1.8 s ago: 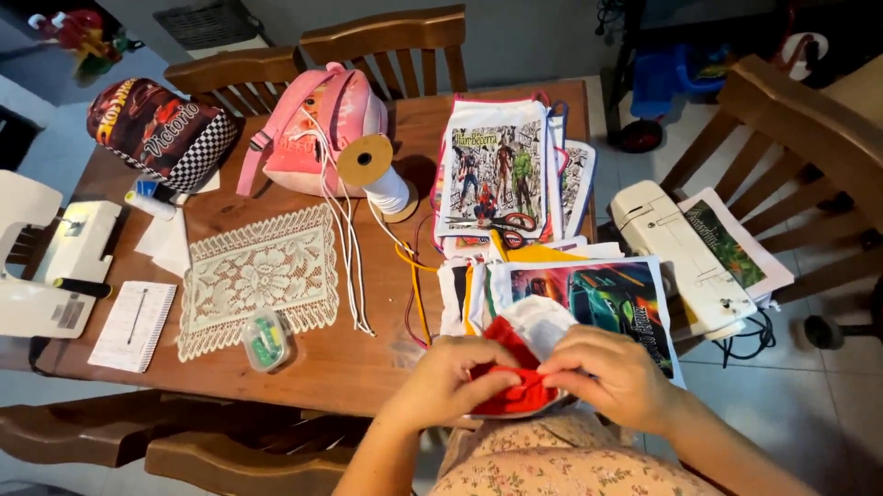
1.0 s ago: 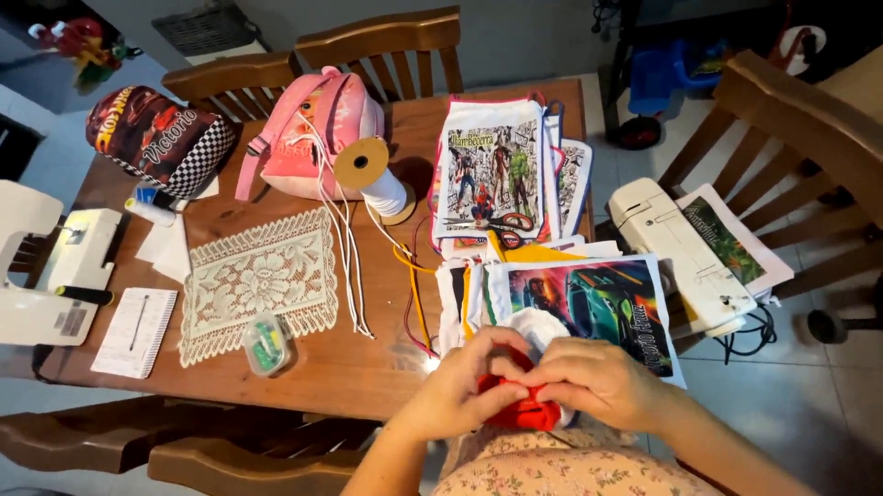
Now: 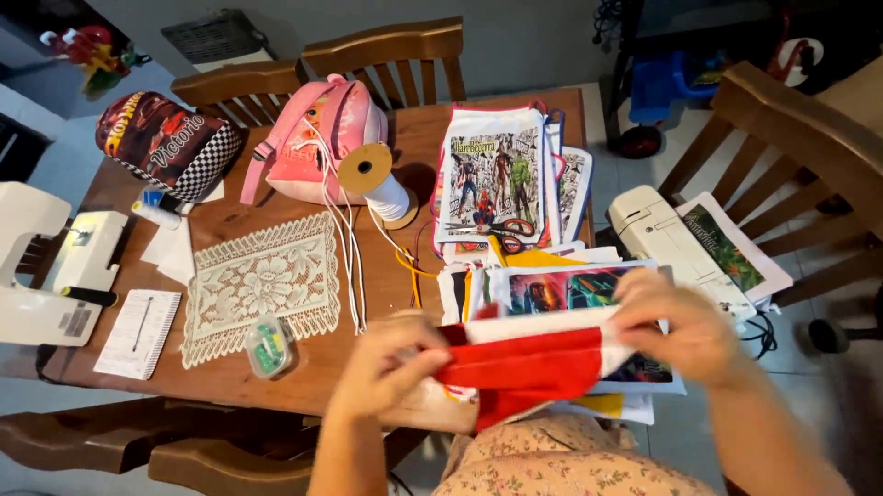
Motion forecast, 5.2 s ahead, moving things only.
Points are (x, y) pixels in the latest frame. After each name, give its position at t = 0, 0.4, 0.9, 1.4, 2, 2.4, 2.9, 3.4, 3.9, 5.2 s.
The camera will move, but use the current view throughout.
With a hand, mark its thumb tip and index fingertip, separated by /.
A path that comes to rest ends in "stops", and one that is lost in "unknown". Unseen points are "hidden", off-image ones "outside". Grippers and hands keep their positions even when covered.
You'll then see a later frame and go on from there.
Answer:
red and blue Cars drawstring bag: (531, 361) (506, 338) (517, 384) (522, 394) (517, 372) (520, 375) (522, 386) (533, 393) (536, 383) (591, 279)
left hand: (453, 362)/(448, 374) (515, 373)/(517, 375) (523, 404)/(515, 372) (513, 388)/(515, 381) (519, 381)/(518, 383) (520, 383)/(523, 377) (514, 372)/(519, 378) (522, 356)/(528, 365) (521, 367)/(521, 365) (348, 323)/(351, 329)
right hand: (618, 341)/(610, 331) (539, 389)/(519, 370) (527, 396)/(517, 388) (537, 390)/(522, 378) (544, 387)/(532, 373) (548, 388)/(533, 375) (560, 373)/(541, 363) (570, 370)/(555, 360) (556, 377)/(546, 356) (681, 299)/(682, 299)

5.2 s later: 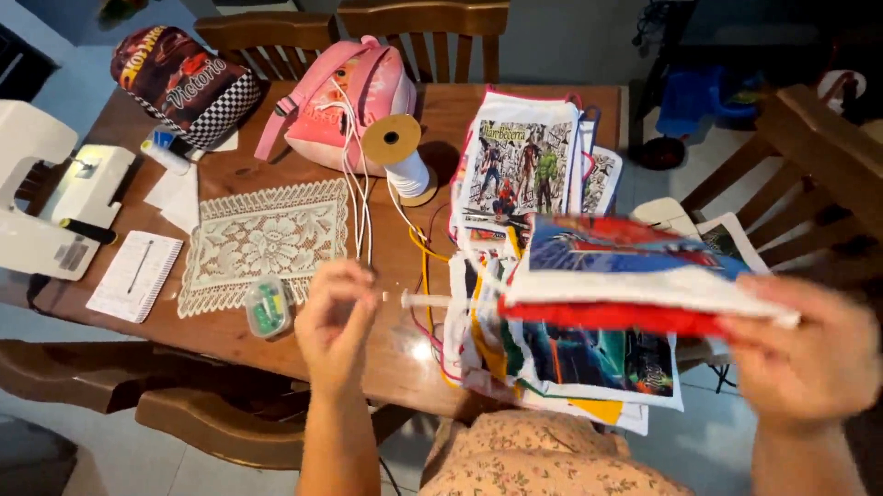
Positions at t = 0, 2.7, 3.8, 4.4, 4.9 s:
red and blue Cars drawstring bag: (637, 282) (570, 293) (562, 290) stops
left hand: (377, 294)/(379, 301) (501, 356)/(497, 372) (527, 323)/(537, 314) (562, 353)/(565, 345) (567, 368)/(564, 370)
right hand: (719, 316)/(721, 316) (516, 385)/(517, 380) (556, 398)/(556, 388) (558, 358)/(565, 345) (582, 382)/(565, 356)

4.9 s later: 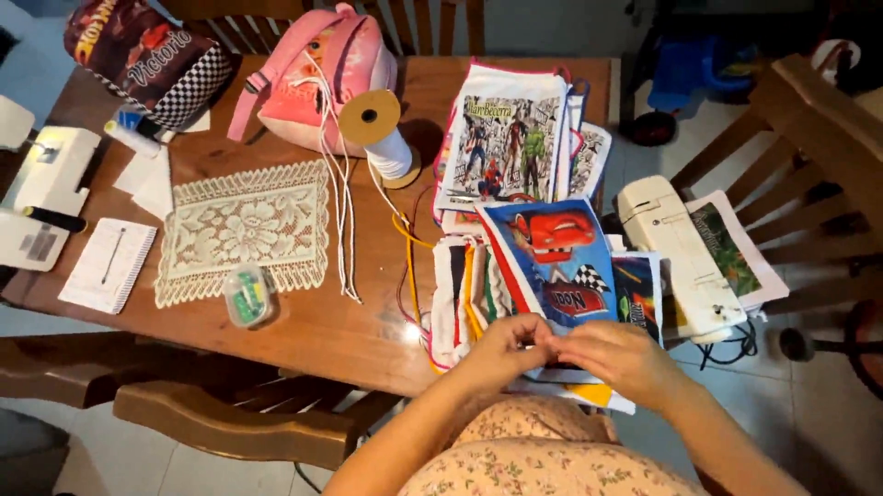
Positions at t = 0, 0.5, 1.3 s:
red and blue Cars drawstring bag: (552, 270) (549, 280) (522, 294)
left hand: (553, 349)/(550, 351) (558, 345)/(549, 349) (560, 367)/(552, 365)
right hand: (568, 363)/(551, 338) (564, 348)/(561, 333) (593, 373)/(576, 358)

